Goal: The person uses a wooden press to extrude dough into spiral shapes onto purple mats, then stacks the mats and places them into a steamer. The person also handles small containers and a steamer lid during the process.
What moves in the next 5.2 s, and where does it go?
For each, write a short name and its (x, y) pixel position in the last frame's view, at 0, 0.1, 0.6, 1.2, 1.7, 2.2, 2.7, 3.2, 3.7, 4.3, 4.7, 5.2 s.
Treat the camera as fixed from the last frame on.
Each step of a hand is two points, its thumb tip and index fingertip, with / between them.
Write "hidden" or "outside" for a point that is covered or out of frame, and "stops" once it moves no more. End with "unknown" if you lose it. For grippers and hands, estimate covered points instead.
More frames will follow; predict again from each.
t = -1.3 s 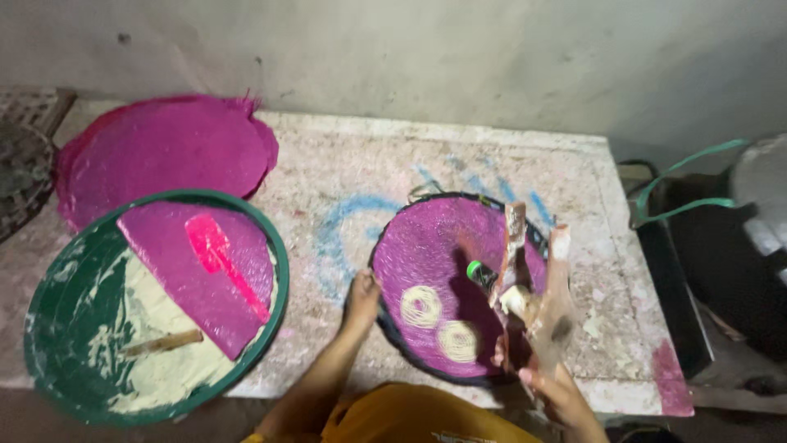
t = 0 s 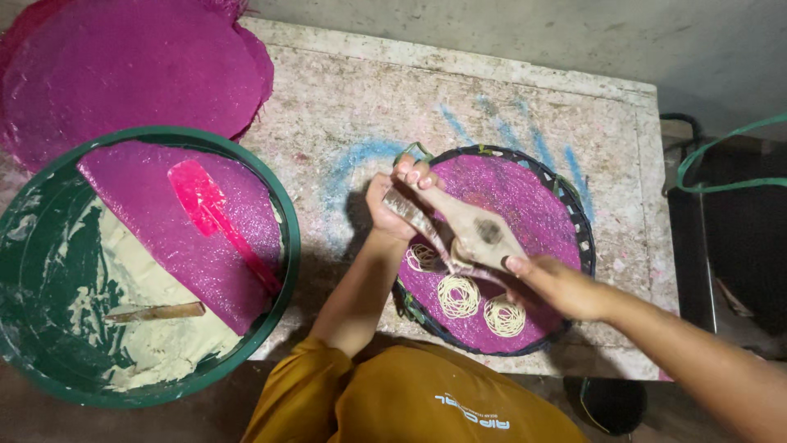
wooden dough press: (473, 236) (472, 226) (474, 213) (482, 206) (478, 186) (468, 167) (475, 160) (481, 162) (488, 188) (503, 157) (499, 155) (521, 141)
left hand: (390, 171)/(399, 170) (387, 162)/(399, 161) (389, 146)/(406, 149) (411, 238)/(404, 220) (377, 111)/(406, 123) (382, 109)/(399, 117) (386, 100)/(413, 102) (410, 156)/(421, 159) (398, 109)/(442, 111) (423, 84)/(439, 107) (423, 81)/(442, 98) (462, 132)/(475, 151)
right hand: (511, 259)/(510, 299) (509, 252)/(509, 287) (512, 241)/(510, 276) (517, 240)/(506, 256) (516, 198)/(507, 243) (502, 185)/(504, 219) (509, 178)/(515, 213) (512, 184)/(502, 207) (535, 194)/(515, 228) (533, 169)/(535, 203) (532, 168)/(533, 205) (551, 163)/(542, 187)

